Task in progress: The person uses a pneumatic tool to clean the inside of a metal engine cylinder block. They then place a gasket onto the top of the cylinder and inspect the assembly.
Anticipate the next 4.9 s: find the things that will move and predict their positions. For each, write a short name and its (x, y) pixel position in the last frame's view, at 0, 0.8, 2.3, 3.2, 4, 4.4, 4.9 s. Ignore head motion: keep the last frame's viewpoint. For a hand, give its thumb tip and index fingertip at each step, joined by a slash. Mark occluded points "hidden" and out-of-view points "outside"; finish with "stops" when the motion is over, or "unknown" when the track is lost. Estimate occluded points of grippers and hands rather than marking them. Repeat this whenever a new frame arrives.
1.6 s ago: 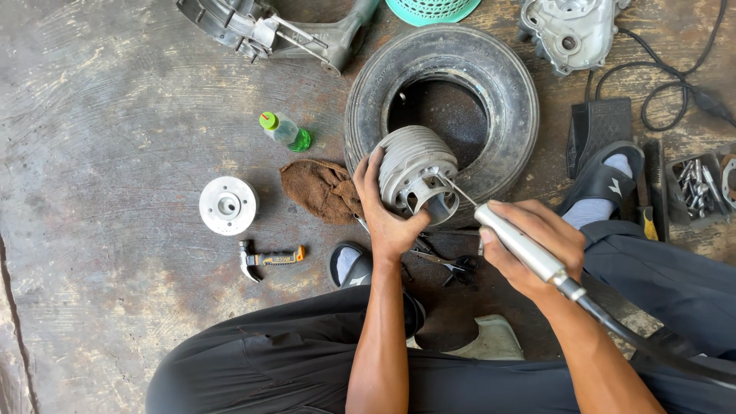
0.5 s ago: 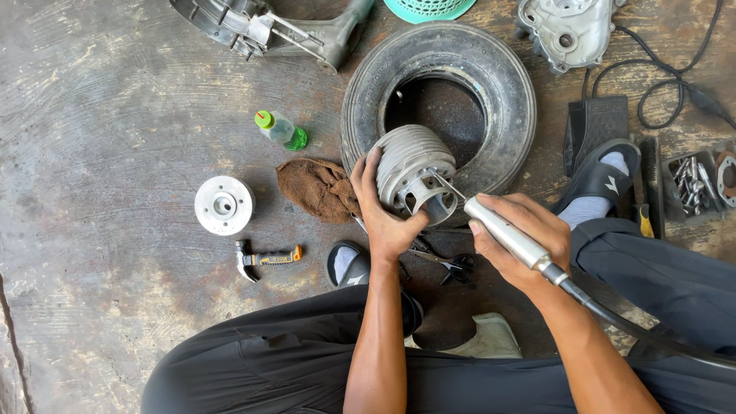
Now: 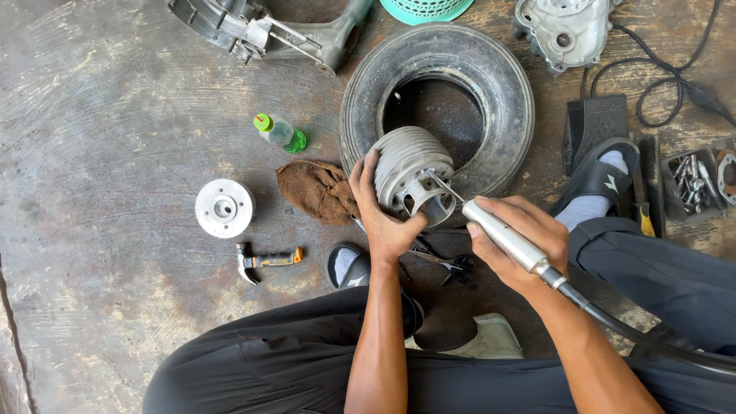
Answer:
finned metal engine cylinder block: (413, 176) (410, 179) (426, 183) (440, 199) (442, 198) stops
silver rotary grinder with flexible shaft: (506, 237) (544, 269) (607, 307) (597, 263) (596, 260) (591, 256) (590, 260)
left hand: (427, 213)/(377, 153) (424, 215)/(371, 159) (449, 241)/(380, 178) (434, 223)/(393, 169) (435, 224)/(396, 168) (436, 224)/(397, 168) (435, 234)/(405, 167)
right hand: (471, 219)/(477, 199) (501, 244)/(515, 220) (561, 280)/(583, 256) (553, 239)/(575, 213) (553, 237)/(575, 211) (547, 234)/(569, 208) (544, 239)/(567, 211)

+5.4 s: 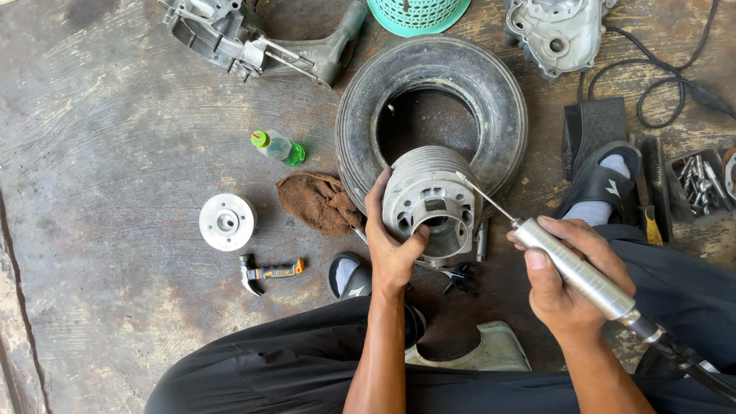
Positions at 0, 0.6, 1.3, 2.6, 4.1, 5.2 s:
finned metal engine cylinder block: (432, 205) (429, 202) (424, 201) (423, 201) (423, 208) (480, 114)
silver rotary grinder with flexible shaft: (575, 269) (574, 273) (570, 266) (569, 259) (566, 206) (568, 228)
left hand: (424, 237)/(390, 173) (428, 236)/(388, 173) (419, 230)/(383, 173) (421, 228)/(382, 173) (415, 218)/(370, 181) (483, 139)/(439, 86)
right hand: (528, 248)/(548, 218) (527, 253)/(543, 224) (524, 247)/(540, 219) (522, 241)/(541, 213) (529, 181)/(514, 222) (548, 40)/(564, 35)

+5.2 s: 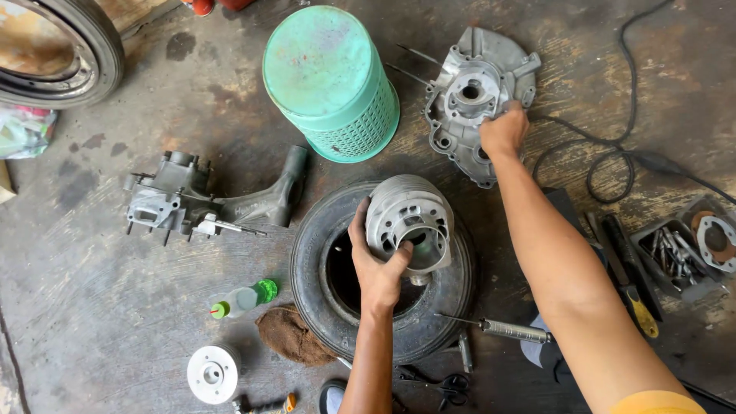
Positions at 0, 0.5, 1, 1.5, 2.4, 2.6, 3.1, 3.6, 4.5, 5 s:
finned metal engine cylinder block: (411, 224) (404, 225) (401, 238) (393, 339) (407, 316) (400, 318) (387, 322) (383, 321) (387, 320) (390, 314)
flat metal ring gasket: (474, 95) (483, 87) (516, 98) outside outside outside outside outside (358, 413) (364, 396)
left hand: (416, 251)/(370, 201) (408, 244)/(365, 201) (420, 272)/(359, 216) (435, 383)/(335, 326) (399, 328)/(364, 280) (364, 305)/(361, 283) (348, 307)/(352, 282) (340, 314)/(357, 294) (357, 305)/(363, 309) (359, 308)/(359, 296)
right hand: (489, 115)/(503, 108) (489, 111)/(513, 105) (532, 116)/(541, 116) (591, 269)/(604, 256) (443, 352)/(449, 312) (433, 337)/(437, 301) (413, 339)/(409, 308) (410, 326)/(409, 296) (408, 294)/(410, 285) (418, 289)/(418, 282)

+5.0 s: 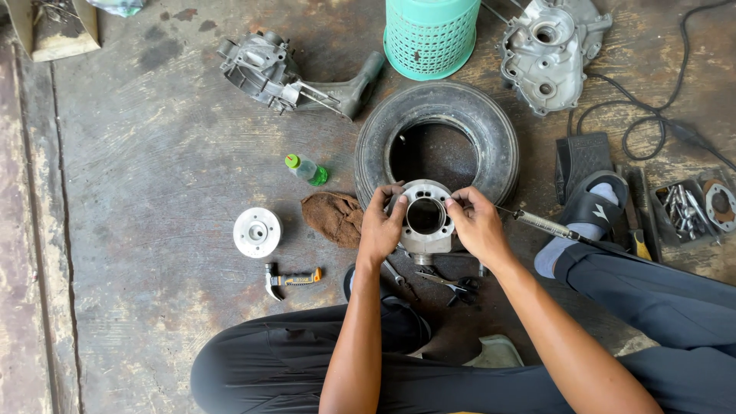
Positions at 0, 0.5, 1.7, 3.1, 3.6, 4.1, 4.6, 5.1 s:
finned metal engine cylinder block: (425, 216) (423, 218) (479, 218) (488, 245) (485, 238) (474, 227) (476, 227) (484, 235)
flat metal ring gasket: (427, 213) (423, 213) (477, 228) (468, 269) (484, 248) (489, 241) (490, 242) (487, 248)
left hand: (404, 197)/(405, 191) (390, 205)/(397, 186) (435, 229)/(441, 196) (424, 244)/(427, 233) (443, 241)/(448, 213) (454, 253)/(458, 228) (455, 253)/(458, 227) (450, 246)/(449, 216)
right hand: (451, 203)/(451, 201) (448, 209)/(449, 200) (532, 214)/(525, 172) (517, 287)/(572, 235) (540, 233)/(547, 196) (532, 216)/(514, 187) (530, 214)/(516, 186) (531, 226)/(527, 194)

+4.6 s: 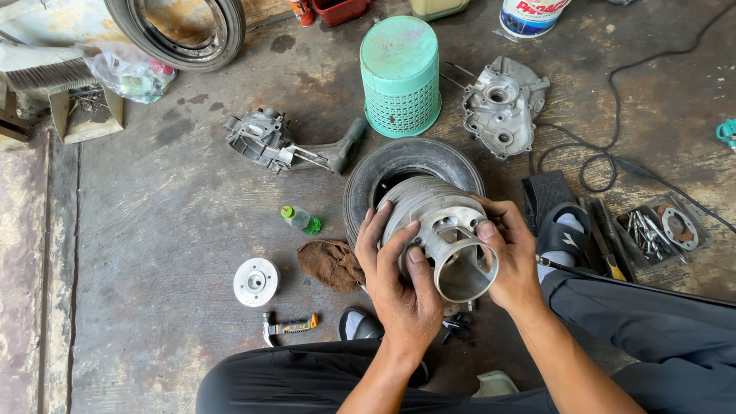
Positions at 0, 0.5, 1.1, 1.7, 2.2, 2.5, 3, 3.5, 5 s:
finned metal engine cylinder block: (437, 235) (442, 239) (446, 240) (447, 242) (445, 247) (447, 246) (443, 244) (444, 243) (451, 244)
flat metal ring gasket: (450, 246) (445, 249) (448, 249) (451, 251) (450, 251) (446, 237) (439, 234) (440, 235) (449, 241)
left hand: (417, 249)/(417, 228) (412, 243)/(410, 221) (413, 246)/(409, 221) (416, 249)/(414, 227) (413, 244)/(425, 224) (401, 229)/(413, 213) (399, 223)/(410, 206) (397, 220)/(408, 205) (409, 226)/(426, 207)
right hand: (482, 225)/(472, 206) (479, 230)/(478, 210) (484, 230)/(485, 209) (488, 230)/(486, 208) (485, 229)/(482, 215) (468, 212)/(479, 216) (463, 206)/(480, 215) (467, 208)/(493, 208) (490, 222)/(504, 210)

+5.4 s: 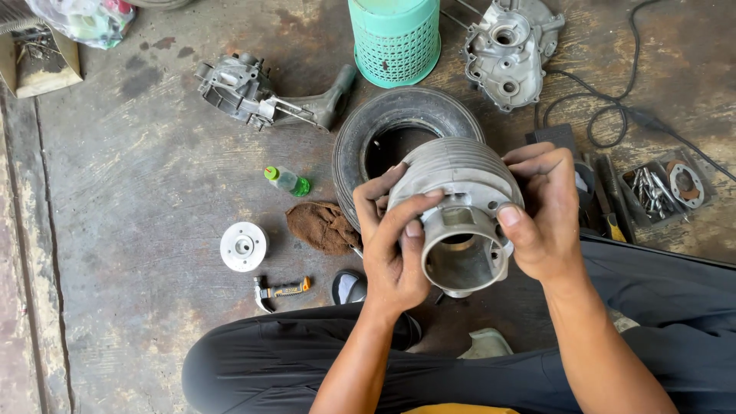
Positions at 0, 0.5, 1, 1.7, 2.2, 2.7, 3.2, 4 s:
finned metal engine cylinder block: (460, 212) (453, 217) (447, 216) (447, 217) (449, 221) (463, 229) (459, 221) (405, 210)
flat metal ring gasket: (465, 225) (476, 219) (469, 216) (456, 217) (441, 227) (442, 241) (439, 233) (405, 205)
left hand: (412, 220)/(442, 193) (449, 241)/(460, 204) (450, 234)/(459, 195) (424, 216)/(443, 185) (397, 210)/(414, 188) (408, 223)/(416, 201) (406, 213)/(414, 193) (396, 211)/(373, 191)
right hand: (499, 212)/(514, 168) (506, 202)/(488, 190) (500, 200)/(485, 188) (487, 190)/(481, 183) (482, 210)/(512, 186) (478, 240)/(539, 211) (472, 225)/(527, 198) (424, 199)/(430, 193)

